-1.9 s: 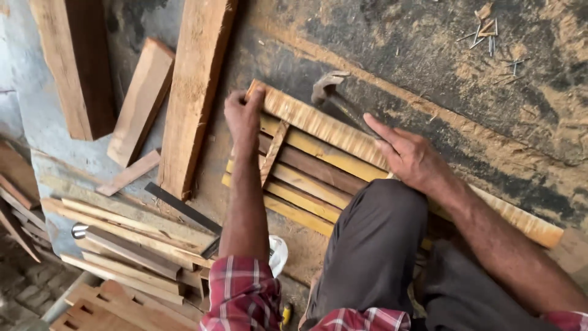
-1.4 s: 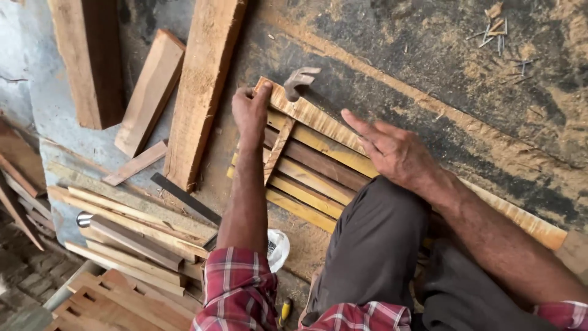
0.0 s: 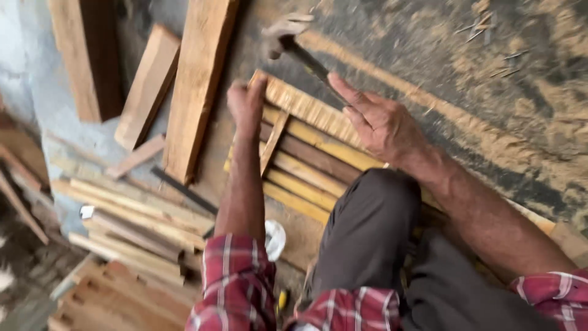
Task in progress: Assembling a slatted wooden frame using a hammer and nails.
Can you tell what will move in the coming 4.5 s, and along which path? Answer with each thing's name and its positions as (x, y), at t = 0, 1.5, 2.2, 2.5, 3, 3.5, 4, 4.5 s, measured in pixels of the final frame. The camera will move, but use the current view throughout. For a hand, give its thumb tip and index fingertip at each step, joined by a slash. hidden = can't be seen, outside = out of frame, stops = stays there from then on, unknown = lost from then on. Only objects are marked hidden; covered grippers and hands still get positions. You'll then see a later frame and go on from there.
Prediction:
claw hammer: (317, 70) (364, 94) outside outside (533, 193) (483, 159) (472, 168) (487, 155)
small steel nail: hidden hidden hidden (433, 48) (435, 124) (434, 126) hidden hidden
left hand: (266, 79)/(255, 93) (281, 74)/(248, 57) outside (436, 58)/(436, 48) (430, 127)/(432, 124) (432, 128)/(434, 123) (417, 111)/(431, 104) (416, 104)/(427, 97)
right hand: (345, 122)/(329, 88) (393, 122)/(380, 98) outside (574, 219)/outside (522, 229)/(549, 197) (483, 202)/(488, 171) (486, 208)/(507, 178) (472, 205)/(478, 173)

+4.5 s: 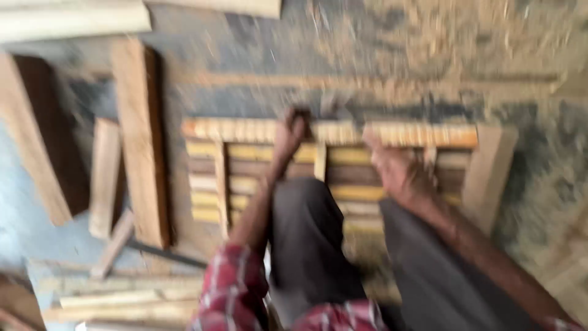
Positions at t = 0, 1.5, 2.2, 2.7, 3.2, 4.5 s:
claw hammer: (354, 127) (444, 135) (499, 143) (470, 148) (478, 139) (455, 148)
left hand: (301, 120)/(306, 112) (300, 28)/(291, 20) (424, 128)/(423, 125) (421, 131)/(421, 126) (417, 131)/(421, 125) (404, 112)/(407, 109)
right hand: (370, 167)/(359, 142) (448, 160)/(455, 134) (489, 167)/(506, 142) (473, 175)/(483, 143) (478, 173)/(485, 142) (462, 180)/(468, 159)

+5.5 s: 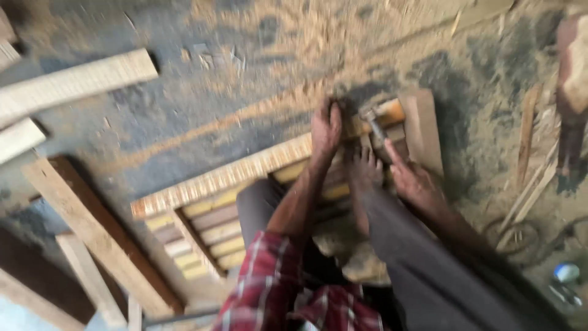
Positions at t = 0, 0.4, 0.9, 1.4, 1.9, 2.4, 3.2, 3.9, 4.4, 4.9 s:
claw hammer: (381, 135) (395, 145) (414, 132) (389, 127) (372, 136) (364, 149) (289, 156) (278, 140) (278, 181) (276, 160)
small steel nail: hidden hidden hidden (242, 136) (235, 102) (260, 142) (265, 153) hidden hidden hidden
left hand: (335, 111)/(340, 108) (342, 112)/(343, 105) (249, 64)/(242, 63) (239, 132)/(238, 130) (223, 94)/(224, 93) (254, 140)/(256, 136) (265, 153)/(267, 150) (248, 151)/(250, 141) (246, 152)/(246, 142) (236, 148)/(241, 138)
right hand: (400, 182)/(396, 153) (403, 174)/(404, 146) (415, 159)/(423, 127) (398, 156)/(399, 124) (385, 167)/(381, 133) (372, 179)/(370, 144) (311, 176)/(292, 154) (305, 190)/(286, 161) (309, 199)/(286, 182) (302, 183)/(281, 160)

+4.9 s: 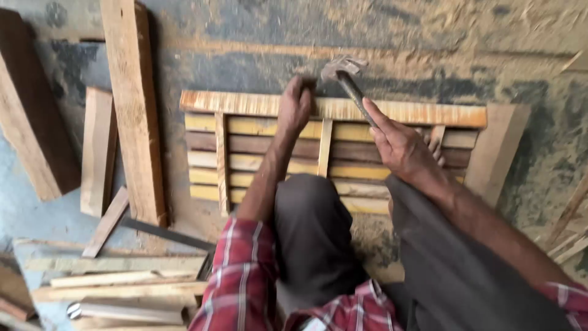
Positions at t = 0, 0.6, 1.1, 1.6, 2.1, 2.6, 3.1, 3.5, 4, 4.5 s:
claw hammer: (359, 100) (422, 123) (514, 99) (424, 105) (404, 88) (360, 81) (223, 96) (215, 100) (231, 108) (230, 77)
small steel nail: hidden hidden hidden hidden (216, 137) (217, 118) (220, 111) (220, 111) hidden hidden
left hand: (307, 90)/(314, 84) (304, 45)/(299, 32) (284, 26)/(281, 22) (208, 145)/(207, 147) (214, 134)/(215, 136) (215, 119)/(216, 114) (221, 113)/(221, 112) (223, 114)/(222, 113) (238, 133)/(204, 119) (240, 135)/(207, 123)
right hand: (370, 133)/(364, 101) (423, 146)/(429, 116) (503, 124)/(522, 96) (430, 128)/(437, 96) (411, 106)/(416, 75) (366, 102)/(369, 79) (252, 115)/(235, 89) (243, 115)/(225, 93) (257, 115)/(236, 92) (264, 123)/(246, 99)

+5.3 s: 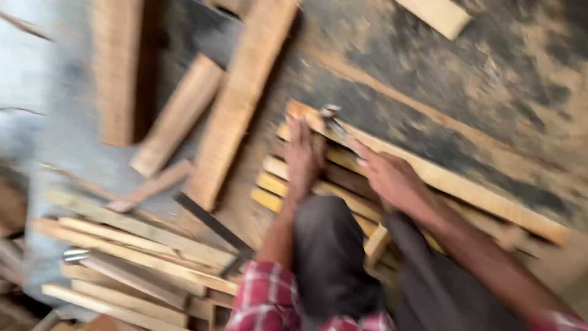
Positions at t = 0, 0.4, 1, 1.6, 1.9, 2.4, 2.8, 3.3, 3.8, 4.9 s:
claw hammer: (347, 138) (334, 134) (578, 176) outside outside outside outside stops
slatted wooden frame: (390, 202) (390, 202) (390, 202) (390, 202) (390, 202) (390, 202) (421, 169) (375, 137) (471, 196) (472, 164)
thick pinkish-brown wooden block: (565, 257) (565, 257) (565, 257) (565, 257) (565, 257) (565, 257) outside outside stops
left hand: (323, 137)/(302, 115) (323, 140)/(302, 118) (330, 140)/(309, 114) (331, 130)/(307, 105) (337, 134)/(310, 107) (371, 188)/(371, 167) (407, 252)/(406, 224) (354, 197)/(357, 180) outside/(585, 299) (338, 226)/(390, 198)
right hand: (364, 146)/(357, 113) (359, 164)/(350, 133) (493, 193)/(501, 156) (489, 235)/(507, 206) (554, 328)/(565, 319) outside outside outside outside outside

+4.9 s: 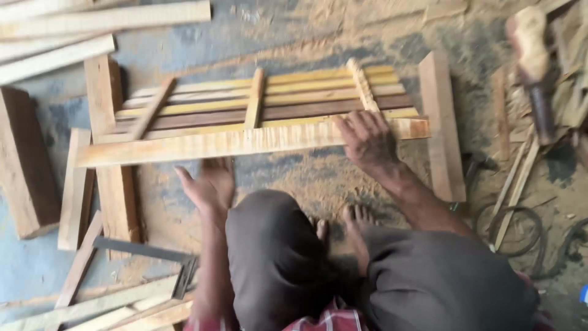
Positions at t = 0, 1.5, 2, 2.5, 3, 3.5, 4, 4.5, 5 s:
claw hammer: (469, 179) (469, 179) (458, 183) (442, 107) (420, 85) (392, 58) (358, 26) stops
slatted wooden frame: (257, 115) (271, 150) (270, 158) stops
thick pinkish-brown wooden block: (442, 127) (401, 106) (393, 121) stops
long pale wooden plank: (106, 18) (106, 18) (106, 18) (106, 18) (106, 18) outside (151, 23) (138, 35) (151, 31)
left hand: (174, 169)/(203, 145) (262, 186)/(261, 182) (217, 156)/(204, 145) (220, 154)/(203, 139) (213, 136)/(186, 132) (223, 137)/(197, 132) (172, 83)/(192, 86) (115, 29)/(138, 12) (107, 39)/(150, 8)
right hand: (349, 131)/(340, 123) (411, 154)/(430, 130) (451, 214)/(466, 216) (460, 134)/(474, 132) (262, 49)/(260, 36) (227, 59)/(230, 49) (233, 58)/(219, 44) (163, 11)/outside outside

